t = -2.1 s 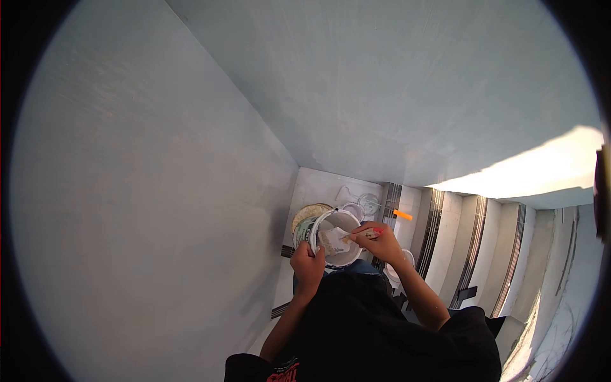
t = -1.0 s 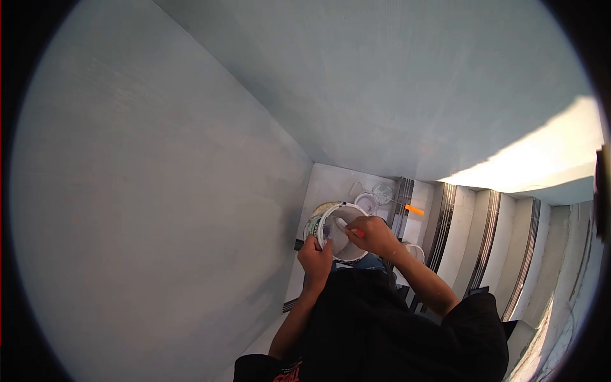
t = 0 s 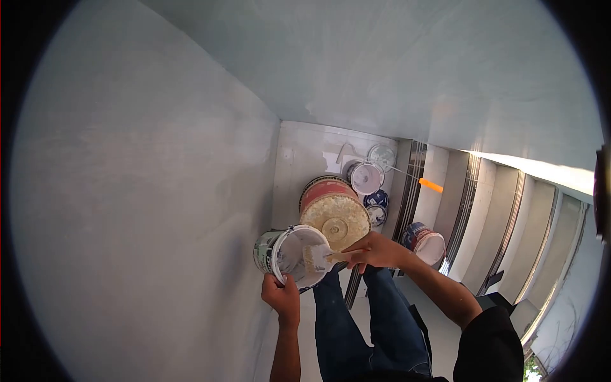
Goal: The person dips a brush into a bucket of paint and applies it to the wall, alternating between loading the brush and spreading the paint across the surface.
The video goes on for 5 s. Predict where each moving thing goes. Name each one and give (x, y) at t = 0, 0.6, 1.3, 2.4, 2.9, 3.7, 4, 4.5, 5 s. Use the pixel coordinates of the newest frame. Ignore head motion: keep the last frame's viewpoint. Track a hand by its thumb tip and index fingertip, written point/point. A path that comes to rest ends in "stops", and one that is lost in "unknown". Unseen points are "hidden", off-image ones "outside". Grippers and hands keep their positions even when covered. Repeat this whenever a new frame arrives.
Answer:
wide paintbrush with wooden handle: (323, 257) (300, 213) (263, 185) (266, 186) (261, 173) (270, 161) (250, 175) (249, 180) (271, 164)
small white paint bucket with green and navy label: (296, 256) (287, 247) (287, 279) (288, 287) (283, 284) (284, 292) stops
left hand: (283, 276)/(281, 285) (276, 265)/(272, 260) (279, 293)/(279, 296) (282, 302)/(281, 304) (278, 300)/(274, 298) (279, 307)/(274, 305) (282, 308)/(277, 306) stops
right hand: (352, 261)/(346, 258) (321, 206)/(319, 203) (278, 190)/(280, 191) (284, 188)/(284, 187) (270, 178)/(273, 180) (274, 165)/(279, 166) (266, 183)/(266, 182) (268, 182)/(267, 182) (280, 166)/(283, 168)

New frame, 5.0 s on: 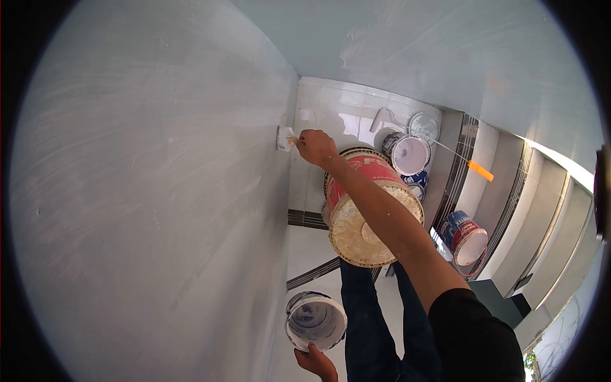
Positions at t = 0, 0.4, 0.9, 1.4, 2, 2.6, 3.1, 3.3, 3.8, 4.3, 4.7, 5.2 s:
wide paintbrush with wooden handle: (287, 139) (243, 197) (281, 144) (297, 132) (303, 121) (306, 141) (286, 137) (267, 141) hidden hidden hidden hidden
small white paint bucket with green and navy label: (316, 321) (314, 321) (315, 320) (313, 317) (311, 313) (308, 312) (312, 317) (314, 328) outside outside outside outside
left hand: (311, 345)/(305, 339) (310, 344)/(303, 338) (311, 343)/(302, 336) (310, 337)/(302, 334) (306, 333)/(296, 332) (303, 333)/(295, 330) (308, 339)/(303, 335) (308, 353)/(303, 347) outside outside outside outside
right hand: (301, 143)/(305, 145) (290, 211)/(287, 203) (300, 143)/(303, 147) (305, 134)/(312, 135) (310, 127)/(319, 130) (321, 143)/(330, 148) (297, 142)/(309, 148) (286, 151)/(304, 161) unknown

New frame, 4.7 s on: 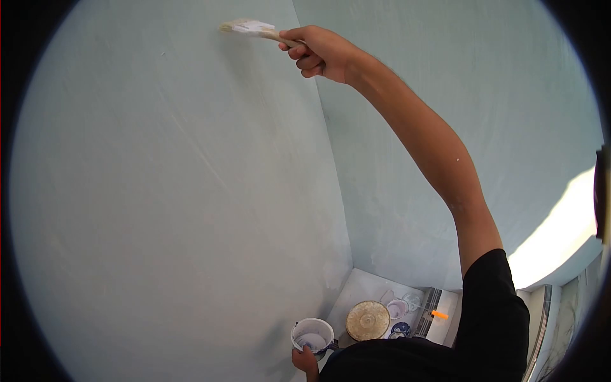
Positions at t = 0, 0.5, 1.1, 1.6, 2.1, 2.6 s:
wide paintbrush with wooden handle: (255, 29) (306, 197) (291, 152) outside (330, 240) (393, 301)
small white paint bucket with green and navy label: (312, 337) (307, 350) (305, 359) (304, 361) (305, 368) (314, 370)
left hand: (305, 347)/(303, 352) (303, 358)/(298, 361) (300, 369)/(299, 374) (300, 369)/(297, 373) (300, 378)/(299, 381) outside
right hand: (286, 36)/(286, 52) (323, 206)/(328, 217) (307, 149)/(311, 162) outside (341, 243)/(345, 252) (401, 304)/(399, 311)

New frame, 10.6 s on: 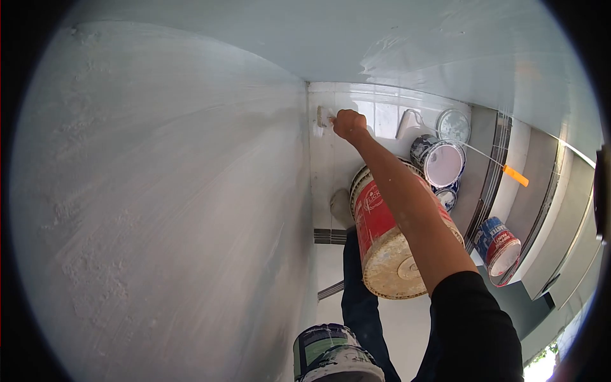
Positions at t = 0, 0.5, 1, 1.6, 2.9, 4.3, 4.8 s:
wide paintbrush with wooden handle: (326, 117) (331, 126) (309, 127) (321, 124) (306, 148) hidden hidden
small white paint bucket with green and navy label: (334, 360) (341, 359) (336, 355) (334, 357) (342, 369) outside hidden
left hand: outside/(300, 376) outside/(301, 378) (308, 381)/(301, 376) outside/(303, 380) outside outside unknown
right hand: (330, 120)/(341, 123) (346, 127)/(356, 132) (320, 134)/(328, 135) (328, 128)/(338, 130) (316, 161)/(325, 160) unknown

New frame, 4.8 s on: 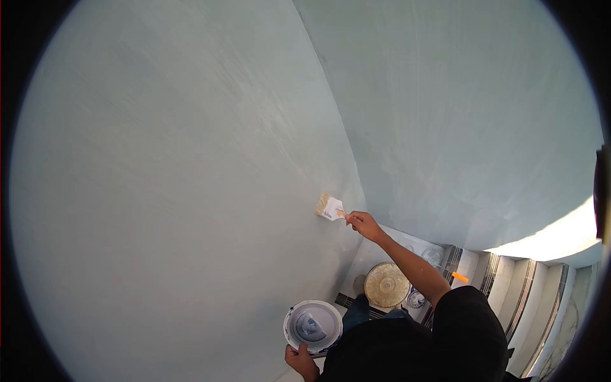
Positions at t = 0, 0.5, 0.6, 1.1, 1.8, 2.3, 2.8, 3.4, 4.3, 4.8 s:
wide paintbrush with wooden handle: (333, 208) (350, 228) (347, 224) (300, 189) (370, 243) (339, 226) (330, 227) (359, 243) (331, 236) (358, 233)
left hand: (304, 344)/(301, 344) (300, 339)/(296, 331) (300, 339)/(296, 332) (301, 338)/(298, 331) (304, 330)/(302, 325) (305, 327)/(301, 321) (309, 334)/(303, 324) (300, 337)/(298, 334) (314, 333)/(310, 326) (304, 339)/(300, 331)
right hand: (347, 216)/(349, 225) (354, 233)/(361, 235) (350, 227)/(357, 230) (329, 202)/(325, 214) (371, 245)/(375, 248) (352, 239)/(354, 245) (347, 236)/(343, 237) (361, 249)/(362, 251) (353, 252)/(347, 252) (361, 238)/(362, 239)

